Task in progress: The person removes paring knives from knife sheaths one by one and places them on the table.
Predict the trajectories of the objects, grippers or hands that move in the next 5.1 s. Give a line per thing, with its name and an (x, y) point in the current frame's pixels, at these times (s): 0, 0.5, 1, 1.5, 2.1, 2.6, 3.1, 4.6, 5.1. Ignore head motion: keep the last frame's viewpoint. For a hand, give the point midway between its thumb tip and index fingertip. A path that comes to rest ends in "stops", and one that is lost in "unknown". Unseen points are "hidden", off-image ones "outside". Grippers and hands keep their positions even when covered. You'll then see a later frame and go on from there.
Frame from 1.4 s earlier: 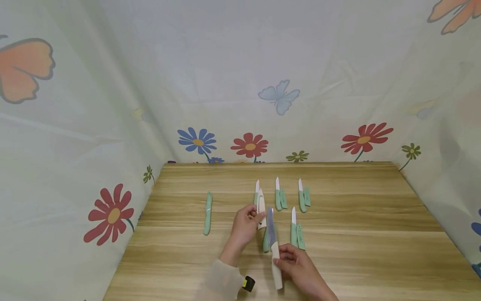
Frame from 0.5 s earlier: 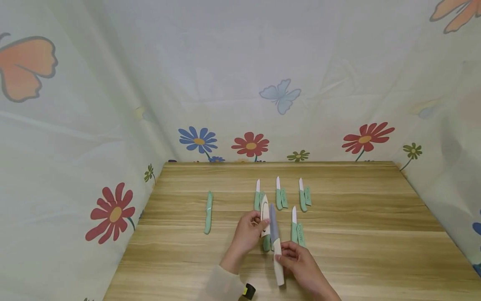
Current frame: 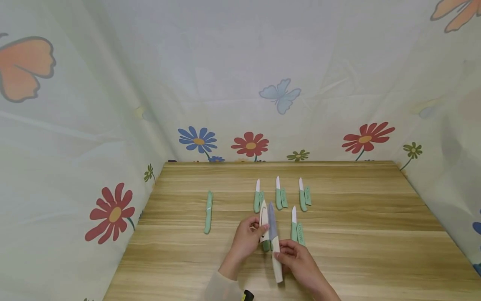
cream-handled steel knife: (276, 242) (272, 240) (265, 238) (254, 234) (248, 229) (246, 225) (246, 222) stops
cream knife sheath: (264, 222) (256, 230) (252, 233) (240, 232) stops
left hand: (270, 223) (264, 231) (258, 233) (245, 232) (242, 233) (244, 232) (244, 234) (242, 229) (238, 227)
right hand: (277, 246) (274, 243) (268, 240) (257, 234) (250, 229) (250, 228) (250, 224) (251, 223) (243, 221)

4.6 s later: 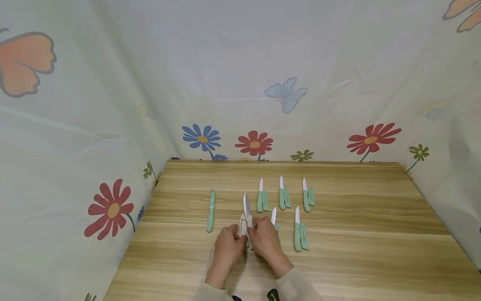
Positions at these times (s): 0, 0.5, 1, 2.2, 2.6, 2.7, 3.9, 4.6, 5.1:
mint green paring knife: (211, 213) (211, 213) (211, 213) (211, 215) (212, 218) (213, 218) (264, 228) (281, 235) (282, 238)
mint green knife sheath: (213, 198) (213, 198) (213, 198) (211, 200) (211, 203) (212, 202) (262, 210) (280, 216) (280, 218)
left hand: (244, 228) (240, 226) (221, 216) (212, 219) (215, 221) (216, 221) (268, 237) (284, 244) (285, 248)
right hand: (253, 222) (245, 220) (229, 222) (218, 224) (222, 226) (223, 225) (268, 232) (285, 240) (286, 243)

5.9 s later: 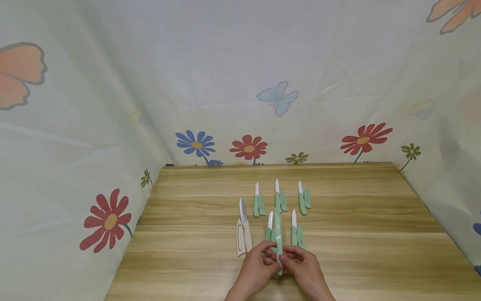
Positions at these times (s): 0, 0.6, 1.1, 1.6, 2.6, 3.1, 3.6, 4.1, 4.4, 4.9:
mint green paring knife: (279, 243) (282, 248) (282, 249) (281, 249) (283, 254) (286, 260) (278, 252) (273, 245) stops
mint green knife sheath: (278, 223) (281, 228) (281, 228) (281, 227) (284, 216) (295, 211) (289, 227) (285, 239) (284, 242) (281, 249)
left hand: (282, 253) (286, 260) (287, 260) (286, 262) (287, 266) (289, 270) (285, 262) (280, 254) (279, 251) (279, 250)
right hand: (284, 249) (285, 228) (284, 226) (283, 225) (287, 215) (297, 209) (292, 225) (288, 235) (288, 239) (285, 245)

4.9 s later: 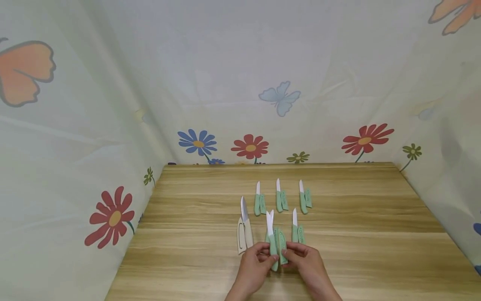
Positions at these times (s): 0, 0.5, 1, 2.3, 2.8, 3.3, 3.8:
mint green paring knife: (273, 241) (274, 242) (277, 241) (300, 240) (316, 238) (320, 237) (319, 232)
mint green knife sheath: (282, 247) (282, 250) (284, 251) (308, 250) (325, 245) (325, 241) (325, 236)
left hand: (279, 248) (281, 248) (284, 247) (303, 247) (320, 246) (323, 251) (323, 247)
right hand: (285, 244) (285, 245) (288, 247) (310, 246) (328, 241) (328, 237) (328, 235)

